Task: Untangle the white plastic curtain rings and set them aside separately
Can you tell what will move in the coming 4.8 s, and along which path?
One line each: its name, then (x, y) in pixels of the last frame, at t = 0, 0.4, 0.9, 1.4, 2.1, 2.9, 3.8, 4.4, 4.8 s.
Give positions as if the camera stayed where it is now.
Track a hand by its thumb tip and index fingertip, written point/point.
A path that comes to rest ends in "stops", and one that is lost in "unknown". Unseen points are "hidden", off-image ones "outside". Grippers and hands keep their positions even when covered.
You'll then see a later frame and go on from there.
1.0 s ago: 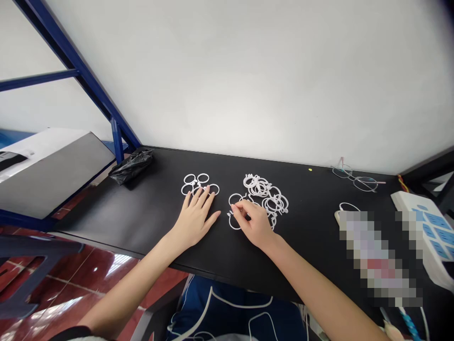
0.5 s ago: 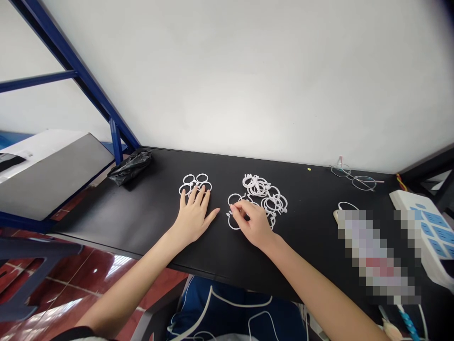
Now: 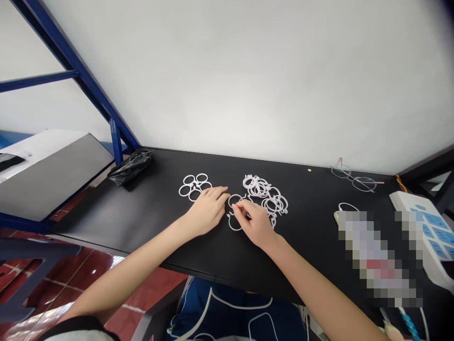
white plastic curtain ring: (236, 221) (236, 221) (237, 197) (239, 206) (224, 210) (220, 208) (217, 208) (217, 211) (221, 212)
left hand: (224, 203)/(230, 197) (227, 194)/(235, 197) (235, 191)/(240, 194) (237, 205)/(234, 211) (236, 193)/(220, 210) (211, 189)/(229, 213) (219, 183)/(227, 215) (224, 187)/(227, 217) (233, 201)/(224, 218)
right hand: (235, 207)/(236, 215) (228, 220)/(233, 222) (240, 205)/(236, 205) (247, 206)/(246, 193) (236, 215)/(230, 200) (228, 218)/(233, 225) (230, 220)/(235, 234) (230, 222)/(236, 238) (234, 221)/(235, 233)

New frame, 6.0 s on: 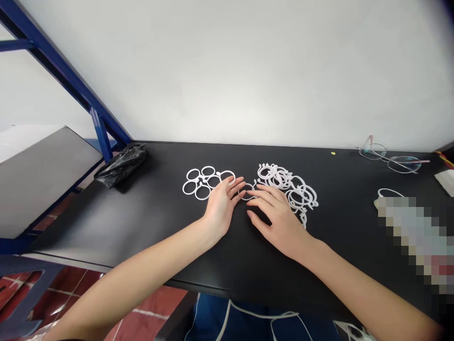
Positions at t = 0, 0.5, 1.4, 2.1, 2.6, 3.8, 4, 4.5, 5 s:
white plastic curtain ring: (247, 192) (247, 192) (247, 192) (248, 203) (258, 209) (257, 202) (246, 195) (249, 197) (243, 205)
left hand: (232, 180)/(235, 178) (218, 175)/(221, 171) (213, 172)/(226, 170) (214, 169)/(232, 173) (225, 165)/(237, 181) (260, 184)/(256, 188) (251, 176)/(247, 181) (252, 179)/(254, 189) (251, 198)/(255, 200)
right hand: (252, 210)/(247, 208) (250, 213)/(246, 212) (249, 213)/(245, 212) (254, 211)/(246, 215) (267, 202)/(253, 204) (260, 202)/(266, 198) (260, 203)/(261, 199) (263, 204)/(260, 203) (260, 212)/(260, 209)

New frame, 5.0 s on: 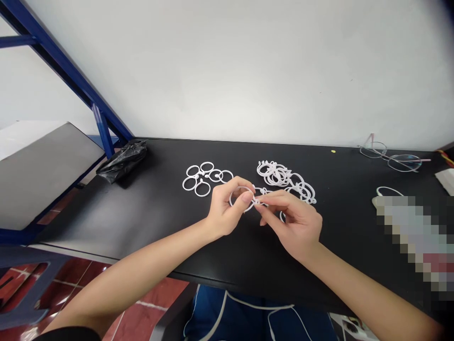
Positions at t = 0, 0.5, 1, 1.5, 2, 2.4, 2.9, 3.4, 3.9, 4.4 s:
white plastic curtain ring: (241, 199) (241, 203) (241, 204) (241, 204) (241, 205) (241, 205) (241, 206) (242, 202) (255, 201) (266, 199)
left hand: (249, 193)/(254, 195) (232, 178)/(250, 204) (233, 176)/(249, 209) (236, 172)/(250, 208) (236, 172)/(250, 209) (239, 174)/(250, 210) (242, 176)/(249, 211) (238, 172)/(251, 207) (254, 182)/(264, 203) (269, 203)/(269, 218)
right hand: (259, 208)/(258, 204) (254, 216)/(254, 218) (254, 217)/(262, 233) (255, 218)/(262, 236) (254, 218)/(262, 237) (254, 219)/(263, 238) (254, 220)/(263, 239) (254, 216)/(262, 231) (265, 206)/(266, 223) (284, 195)/(282, 219)

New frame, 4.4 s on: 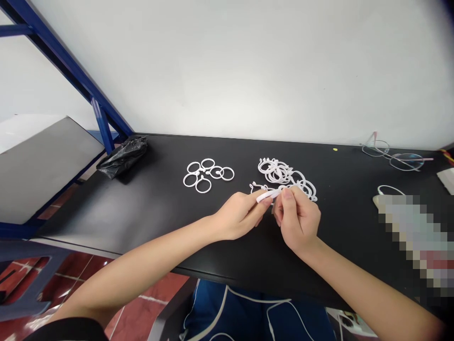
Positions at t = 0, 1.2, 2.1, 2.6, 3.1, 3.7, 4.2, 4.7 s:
white plastic curtain ring: (267, 195) (214, 175) stops
white plastic curtain ring: (258, 191) (258, 191) (258, 191) (257, 193) (259, 191) (266, 182) (266, 181) (261, 186)
white plastic curtain ring: (272, 196) (272, 196) (272, 196) (270, 197) (269, 198) (269, 209) (269, 219) (269, 219)
left hand: (271, 199)/(269, 215) (224, 169)/(238, 172) (219, 162)/(241, 170) (226, 156)/(245, 174) (243, 165)/(248, 175) (271, 192)/(265, 182) (271, 192)/(264, 174) (270, 193)/(267, 178)
right hand: (285, 192)/(283, 216) (273, 198)/(266, 205) (253, 200)/(254, 195) (257, 200)/(253, 192) (255, 196)/(261, 188) (263, 195)/(273, 188) (264, 195)/(272, 188) (275, 194)/(278, 177)

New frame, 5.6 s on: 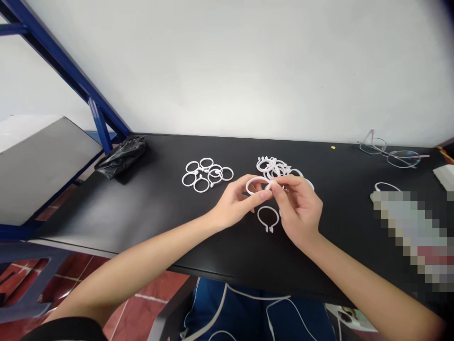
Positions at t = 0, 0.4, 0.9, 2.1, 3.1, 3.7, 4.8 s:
white plastic curtain ring: (258, 187) (250, 186) (249, 189) (248, 192) (248, 192) (256, 198) (227, 181)
left hand: (271, 191)/(271, 185) (262, 184)/(259, 194) (258, 183)/(250, 202) (260, 187)/(245, 204) (261, 186)/(246, 204) (258, 183)/(248, 212) (242, 171)/(247, 176)
right hand: (273, 185)/(272, 185) (268, 191)/(267, 190) (270, 195)/(267, 208) (267, 199)/(269, 214) (267, 201)/(267, 216) (269, 196)/(269, 210) (261, 201)/(261, 212)

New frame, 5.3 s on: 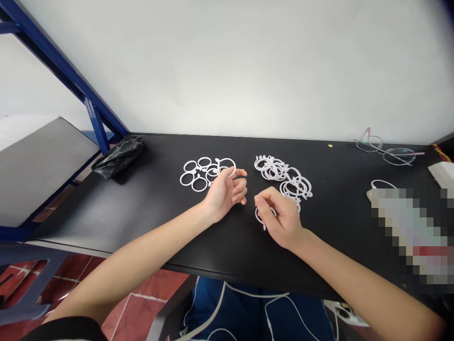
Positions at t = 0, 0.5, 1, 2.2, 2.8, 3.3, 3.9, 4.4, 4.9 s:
white plastic curtain ring: (226, 168) (228, 171) (225, 169) (212, 175) (207, 176) stops
left hand: (235, 168)/(246, 176) (235, 167)/(245, 175) (235, 166)/(243, 172) (220, 168)/(239, 168) (221, 170)/(239, 164) (232, 170)/(244, 169) (240, 174)/(246, 178) (241, 174)/(245, 179) (269, 198)/(269, 199)
right hand: (257, 200)/(257, 210) (256, 199)/(256, 209) (256, 200)/(258, 211) (256, 199)/(257, 211) (256, 199)/(256, 210) (260, 187)/(259, 189) (266, 180)/(263, 178) (269, 181)/(264, 177) (269, 184)/(265, 182)

